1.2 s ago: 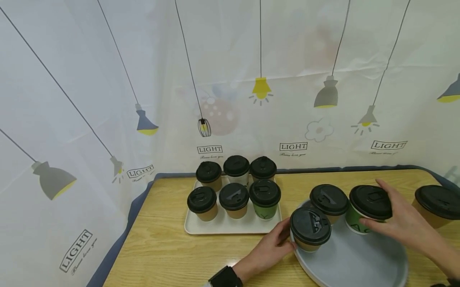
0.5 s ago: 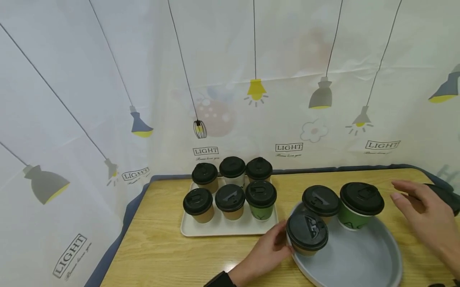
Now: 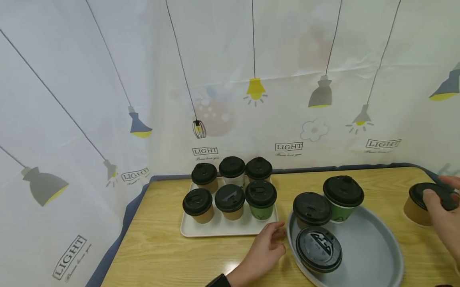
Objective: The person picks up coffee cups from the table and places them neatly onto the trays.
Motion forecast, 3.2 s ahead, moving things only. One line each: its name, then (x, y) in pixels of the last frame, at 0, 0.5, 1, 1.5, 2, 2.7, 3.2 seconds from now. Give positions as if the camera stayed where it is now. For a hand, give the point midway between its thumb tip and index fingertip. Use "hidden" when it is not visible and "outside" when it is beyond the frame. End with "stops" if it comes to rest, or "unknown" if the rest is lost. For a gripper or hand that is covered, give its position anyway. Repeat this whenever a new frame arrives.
brown coffee cup with black lid: (427, 203) (426, 202) (423, 202) (419, 195) (403, 196) (385, 215) (377, 224)
right hand: (428, 178) (426, 181) (424, 190) (420, 183) (399, 182) (376, 204) (370, 214)

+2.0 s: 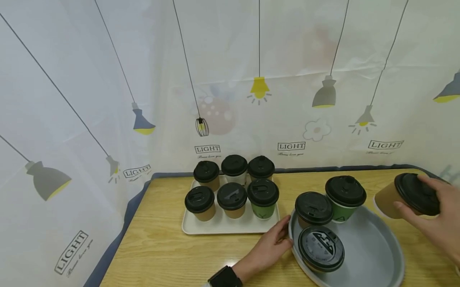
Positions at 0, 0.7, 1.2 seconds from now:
brown coffee cup with black lid: (407, 196) (388, 215) (380, 224)
right hand: (401, 183) (378, 204) (372, 215)

